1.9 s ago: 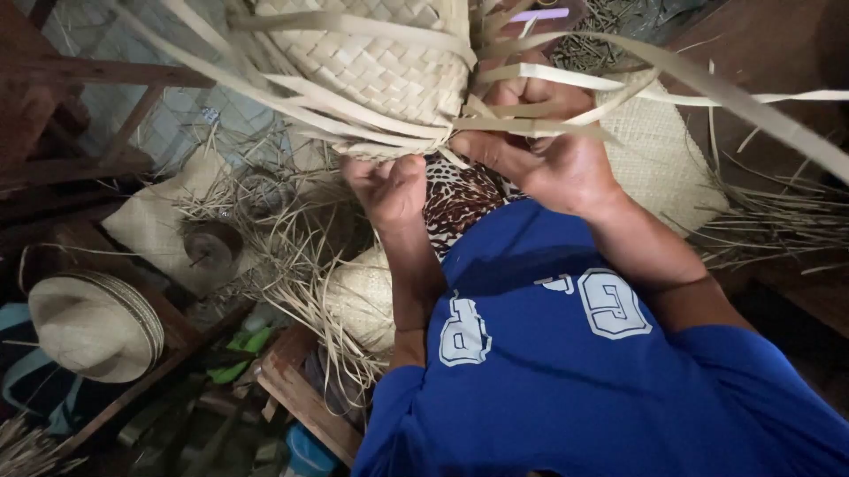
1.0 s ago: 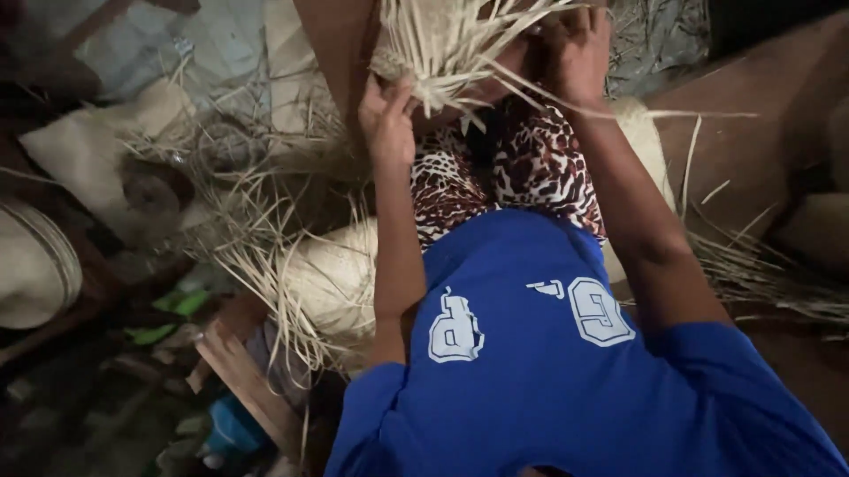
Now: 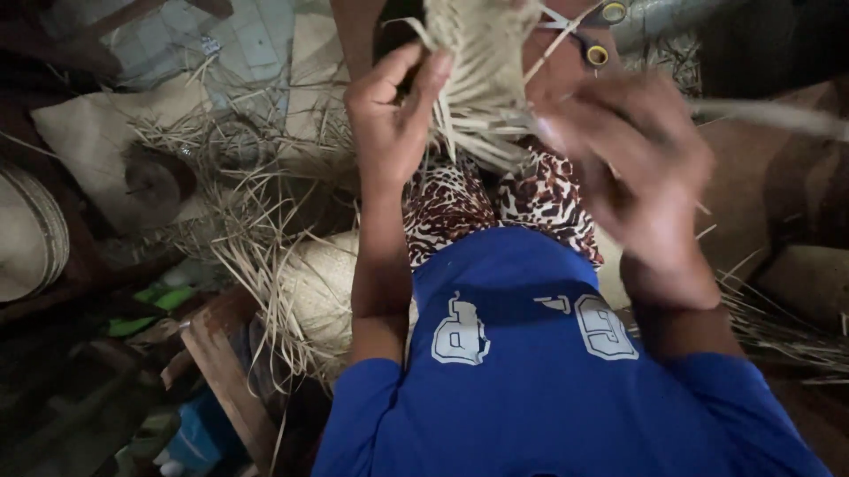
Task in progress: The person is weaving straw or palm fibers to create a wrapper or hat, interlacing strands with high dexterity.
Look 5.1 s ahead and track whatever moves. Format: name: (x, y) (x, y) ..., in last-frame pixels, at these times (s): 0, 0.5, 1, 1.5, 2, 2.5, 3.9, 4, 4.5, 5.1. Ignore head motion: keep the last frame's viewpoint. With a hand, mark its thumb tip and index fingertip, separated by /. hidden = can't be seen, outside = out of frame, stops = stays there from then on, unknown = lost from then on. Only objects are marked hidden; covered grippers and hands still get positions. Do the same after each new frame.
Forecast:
small woven straw basket with loose strands: (475, 66) (521, 84) (543, 103) (546, 163) (506, 104) (499, 87) (504, 77) (501, 73) (485, 75) (484, 77)
small purple weaving tool: (544, 127) (577, 119) (610, 110) (568, 170) (515, 110) (516, 91) (524, 79) (507, 70) (500, 62) (500, 62)
left hand: (445, 66)/(447, 58) (494, 96)/(497, 67) (535, 111)/(541, 101) (538, 143)/(543, 153) (480, 111)/(495, 69) (494, 91)/(489, 78) (497, 74)/(527, 61) (463, 59)/(465, 60) (458, 47)/(472, 20) (457, 51)/(455, 39)
right hand: (568, 122)/(547, 107) (583, 103)/(541, 95) (585, 138)/(558, 119) (577, 182)/(547, 128) (523, 116)/(521, 60) (515, 102)/(519, 56) (501, 87)/(508, 70) (507, 81)/(504, 66) (496, 75)/(492, 57) (497, 71)/(496, 57)

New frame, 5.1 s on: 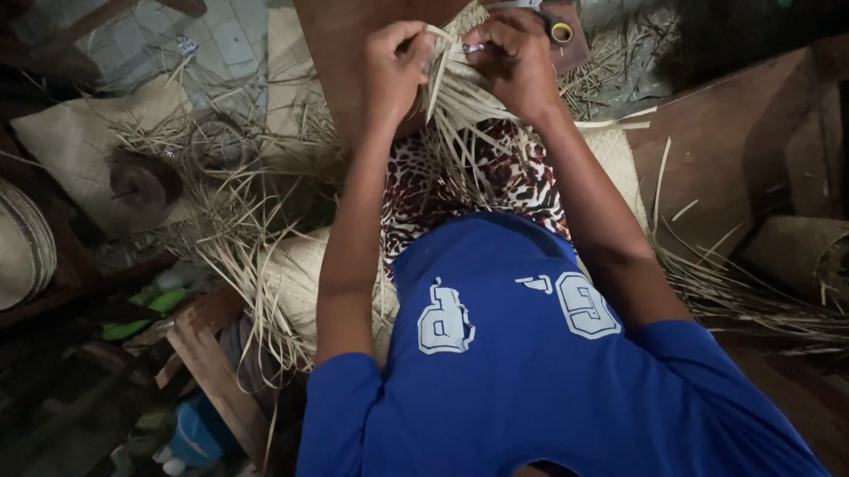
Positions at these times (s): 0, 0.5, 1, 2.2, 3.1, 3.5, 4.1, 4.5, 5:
small woven straw basket with loose strands: (459, 64) (453, 61) (454, 59) (458, 58) (474, 71) (490, 64) (491, 53) (492, 50) (485, 48)
small purple weaving tool: (475, 48) (468, 46) (469, 42) (476, 43) (497, 69) (517, 73) (517, 76) (517, 78) (533, 60)
left hand: (430, 38)/(427, 25) (432, 41)/(430, 28) (428, 43)/(426, 31) (437, 43)/(435, 27) (458, 83)/(458, 66) (476, 89)/(476, 69) (471, 86)/(469, 67) (489, 96)/(490, 71) (472, 85)/(465, 59)
right hand: (472, 57)/(469, 42) (466, 58)/(461, 43) (469, 52)/(462, 36) (467, 59)/(457, 40) (485, 79)/(482, 70) (502, 76)/(502, 73) (499, 77)/(504, 69) (496, 84)/(500, 80) (511, 57)/(514, 62)

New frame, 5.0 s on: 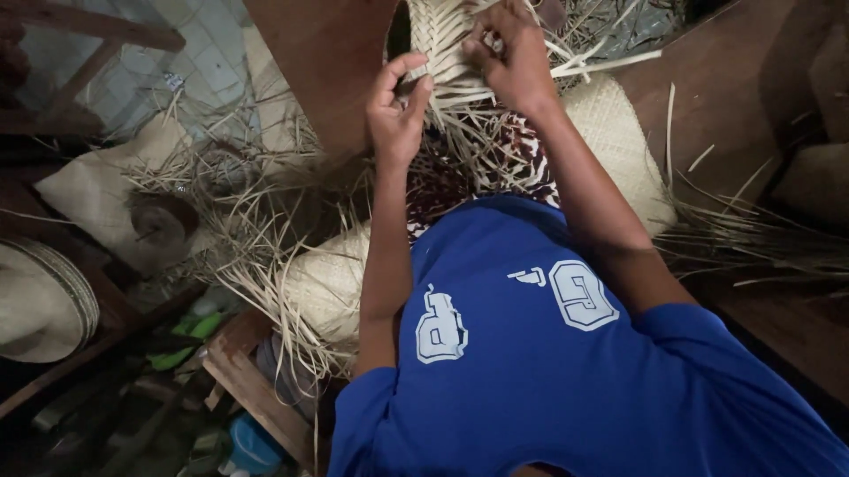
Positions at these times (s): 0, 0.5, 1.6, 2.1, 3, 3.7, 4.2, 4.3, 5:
small woven straw basket with loose strands: (440, 40) (439, 49) (434, 49) (310, 38) (417, 61) (433, 55) (447, 40) (445, 41) (451, 53)
small purple weaving tool: (494, 41) (489, 46) hidden (467, 97) (597, 43) outside hidden hidden hidden
left hand: (433, 82)/(421, 55) (421, 78)/(415, 57) (406, 74)/(401, 61) (292, 92)/(281, 88) (406, 67)/(409, 60) (406, 62)/(402, 52) (423, 36)/(420, 27) (423, 36)/(420, 27) (427, 42)/(430, 31)
right hand: (470, 42)/(475, 47) (468, 42)/(476, 50) (515, 18)/(506, 3) (444, 106)/(429, 82) (583, 43)/(594, 19) (604, 3)/outside (466, 56)/(449, 45) (466, 56)/(450, 48) (475, 58)/(456, 53)

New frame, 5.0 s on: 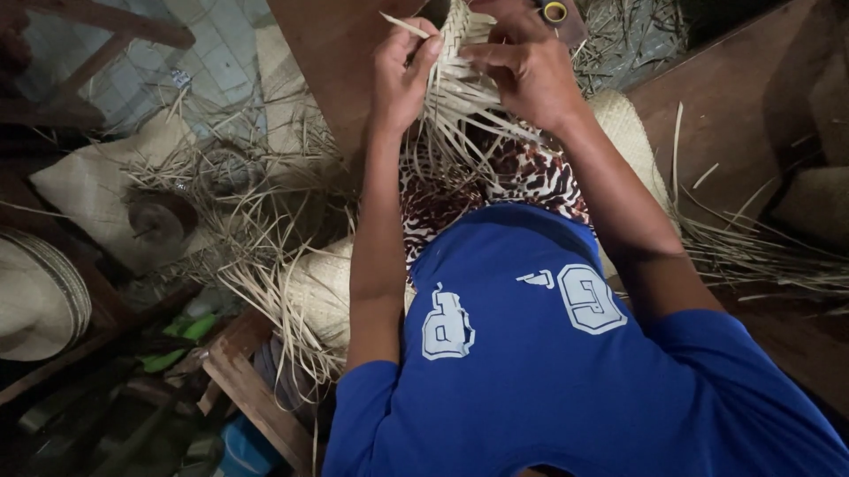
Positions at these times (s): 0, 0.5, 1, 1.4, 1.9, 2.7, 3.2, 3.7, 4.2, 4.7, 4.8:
small woven straw basket with loose strands: (462, 56) (469, 66) (478, 68) (466, 64) (467, 66) (465, 55) (458, 64) stops
small purple weaving tool: hidden (497, 61) (502, 59) (493, 52) (488, 52) (486, 49) (481, 51) (477, 48) (474, 44) (473, 52) (474, 53)
left hand: (439, 44)/(442, 34) (462, 39)/(467, 29) (482, 45)/(485, 39) (480, 91)/(483, 96) (430, 31)/(456, 14) (422, 38)/(457, 12) (414, 24)/(427, 7) (439, 47)/(445, 33) (436, 50)/(439, 34) (432, 61)/(433, 45) (431, 58)/(431, 49)
right hand: (485, 62)/(466, 56) (487, 72)/(487, 55) (493, 74)/(475, 12) (491, 61)/(480, 12) (488, 61)/(470, 22) (486, 55)/(469, 17) (479, 58)/(463, 18) (473, 57)/(460, 14) (474, 52)/(460, 12) (467, 63)/(453, 21) (468, 63)/(453, 26)

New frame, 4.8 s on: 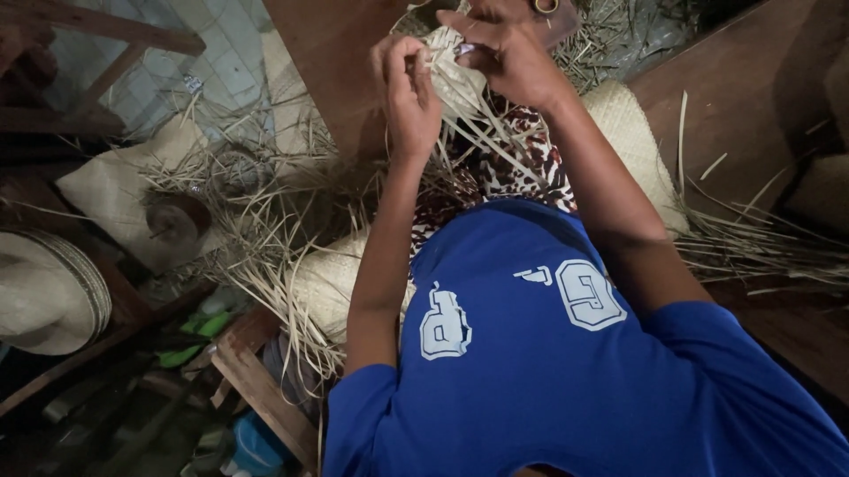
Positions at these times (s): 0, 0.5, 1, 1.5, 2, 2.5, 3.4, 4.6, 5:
left hand: (422, 54)/(421, 46) (424, 56)/(418, 47) (435, 60)/(431, 43) (424, 57)/(427, 48) (424, 57)/(420, 45) (437, 64)/(432, 48) (427, 62)/(426, 47) stops
right hand: (461, 58)/(443, 21) (470, 60)/(437, 22) (479, 51)/(439, 18) (482, 63)/(437, 21) (472, 64)/(431, 19) (482, 66)/(440, 21) (473, 67)/(444, 23) stops

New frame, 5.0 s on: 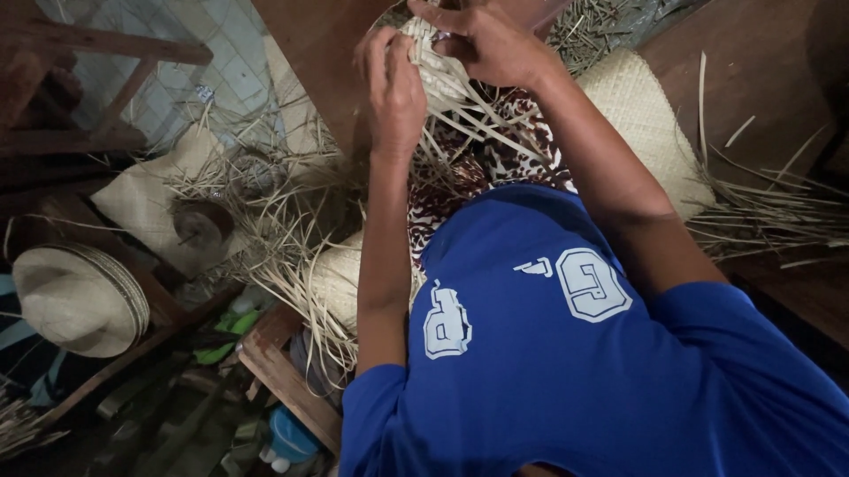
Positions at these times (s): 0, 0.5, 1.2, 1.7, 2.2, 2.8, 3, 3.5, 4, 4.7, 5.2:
left hand: (404, 51)/(411, 39) (403, 53)/(405, 44) (403, 62)/(412, 46) (403, 58)/(404, 42) (407, 69)/(409, 53) (404, 71)/(404, 56) (407, 74)/(409, 55) (411, 72)/(419, 59) (406, 73)/(403, 50) (409, 64)/(407, 47) (400, 57)/(403, 39)
right hand: (458, 46)/(414, 6) (450, 48)/(414, 7) (452, 51)/(411, 10) (464, 63)/(416, 14) (440, 56)/(456, 55) (443, 60)/(441, 47) (443, 60)/(439, 48) (441, 59)/(442, 53) (442, 58)/(442, 56) (439, 53)/(442, 49) (451, 49)/(435, 39)

